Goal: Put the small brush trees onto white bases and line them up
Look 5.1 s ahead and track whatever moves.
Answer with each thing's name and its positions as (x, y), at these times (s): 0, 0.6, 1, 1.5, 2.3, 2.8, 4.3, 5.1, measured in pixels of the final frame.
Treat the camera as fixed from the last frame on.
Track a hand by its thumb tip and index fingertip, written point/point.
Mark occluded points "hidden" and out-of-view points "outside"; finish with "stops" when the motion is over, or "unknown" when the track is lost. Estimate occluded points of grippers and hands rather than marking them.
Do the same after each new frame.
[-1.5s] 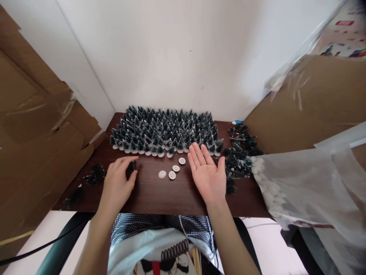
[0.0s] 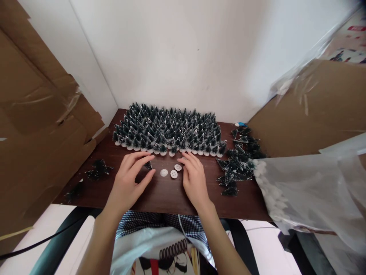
small green brush tree: (146, 166) (145, 161) (148, 161) (158, 163) (170, 165) (169, 164) (173, 165) (173, 166)
left hand: (151, 169)/(155, 157) (147, 167)/(150, 149) (150, 167)/(135, 142) (161, 162)/(160, 157) (173, 165)/(173, 159) (172, 165)/(173, 159) (174, 168)/(173, 161) (173, 168)/(174, 160)
right hand: (186, 167)/(176, 161) (187, 168)/(178, 165) (185, 167)/(180, 162) (184, 164)/(187, 159) (183, 166)/(184, 161) (182, 166)/(184, 162) (183, 165)/(185, 161) (182, 165)/(188, 157)

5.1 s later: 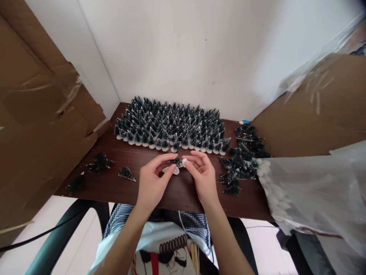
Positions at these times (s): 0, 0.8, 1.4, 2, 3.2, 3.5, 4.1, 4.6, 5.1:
small green brush tree: (176, 162) (175, 162) (174, 161) (175, 160) (184, 146) (184, 147) (180, 145) stops
round white base: (184, 162) (183, 162) (184, 162) (176, 170) (183, 153) (182, 153) (180, 152) stops
left hand: (175, 164)/(177, 156) (175, 164)/(176, 157) (175, 163)/(173, 151) (173, 164)/(168, 150) (176, 141)/(183, 143) (179, 143)/(181, 146) (173, 140)/(175, 144) stops
right hand: (185, 162)/(191, 153) (184, 163)/(187, 160) (184, 163)/(187, 160) (174, 172)/(180, 157) (183, 154)/(182, 138) (185, 154)/(181, 140) (188, 150)/(181, 142) (186, 151)/(180, 142) (184, 151)/(181, 140)

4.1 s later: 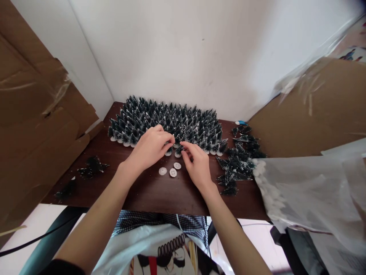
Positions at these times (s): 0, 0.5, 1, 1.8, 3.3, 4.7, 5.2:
right hand: (185, 152)/(178, 144) (183, 153)/(178, 144) (182, 153)/(178, 142) (180, 155)/(181, 144) (179, 156)/(181, 144) (183, 153)/(171, 146) (180, 154)/(171, 145)

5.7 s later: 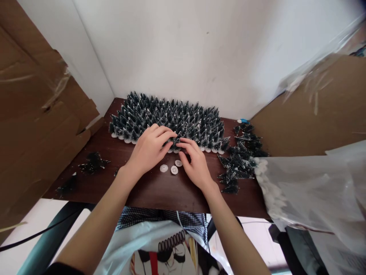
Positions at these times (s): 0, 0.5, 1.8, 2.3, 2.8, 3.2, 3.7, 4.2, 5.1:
small green brush tree: hidden (122, 182) (121, 175) (145, 165) (165, 167) stops
round white base: (178, 163) (178, 163) (180, 163) (182, 160) (179, 163) (179, 166) (177, 167) (177, 167) (171, 175)
left hand: (171, 141)/(176, 138) (132, 169)/(141, 160) (117, 178)/(129, 170) (144, 164)/(144, 153) (163, 171)/(159, 166) (163, 172)/(160, 167) (165, 173)/(162, 168) (166, 173)/(163, 168) (166, 172)/(159, 159)
right hand: (182, 152)/(175, 146) (187, 157)/(179, 160) (182, 166)/(175, 162) (184, 163)/(178, 157) (178, 170)/(179, 160) (178, 173)/(179, 162) (176, 174)/(177, 164) (176, 174)/(176, 164) (168, 180)/(166, 156)

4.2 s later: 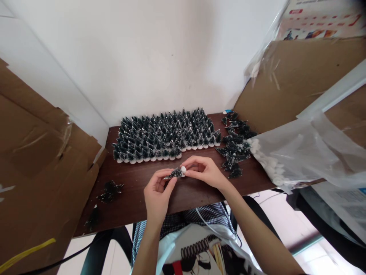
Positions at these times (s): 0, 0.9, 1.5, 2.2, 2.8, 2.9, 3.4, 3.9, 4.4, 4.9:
small green brush tree: (176, 173) (174, 172) (189, 150) (190, 147) (188, 149) stops
round white base: (183, 170) (180, 178) (189, 157) (189, 154) (187, 156) stops
left hand: (175, 177)/(172, 174) (175, 176)/(166, 168) (169, 174)/(163, 166) (168, 175)/(163, 167) (168, 175)/(166, 169) (168, 175)/(166, 169) (167, 175)/(166, 170) (167, 175)/(168, 172) stops
right hand: (185, 175)/(182, 167) (179, 183)/(171, 163) (189, 161)/(186, 141) (190, 156)/(189, 139) (190, 157)/(188, 142) (190, 156)/(188, 142) (191, 154)/(188, 146) (191, 156)/(186, 145) stops

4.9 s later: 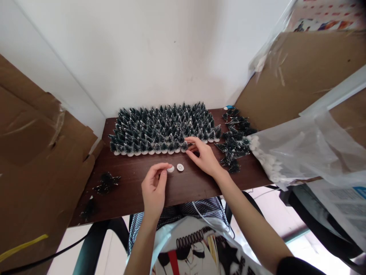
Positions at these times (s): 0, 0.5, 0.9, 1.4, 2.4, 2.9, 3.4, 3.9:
left hand: (166, 170)/(167, 167) (165, 169)/(168, 167) (165, 170)/(169, 167) (165, 170)/(169, 167) (165, 170)/(169, 168) (165, 170)/(169, 168) (157, 171)/(162, 168) (123, 170)/(118, 162)
right hand: (189, 151)/(184, 141) (190, 150)/(187, 143) (190, 150)/(187, 143) (189, 150)/(186, 142) (188, 152)/(184, 140) (188, 152)/(184, 139) (191, 149)/(190, 138) (178, 172)/(179, 165)

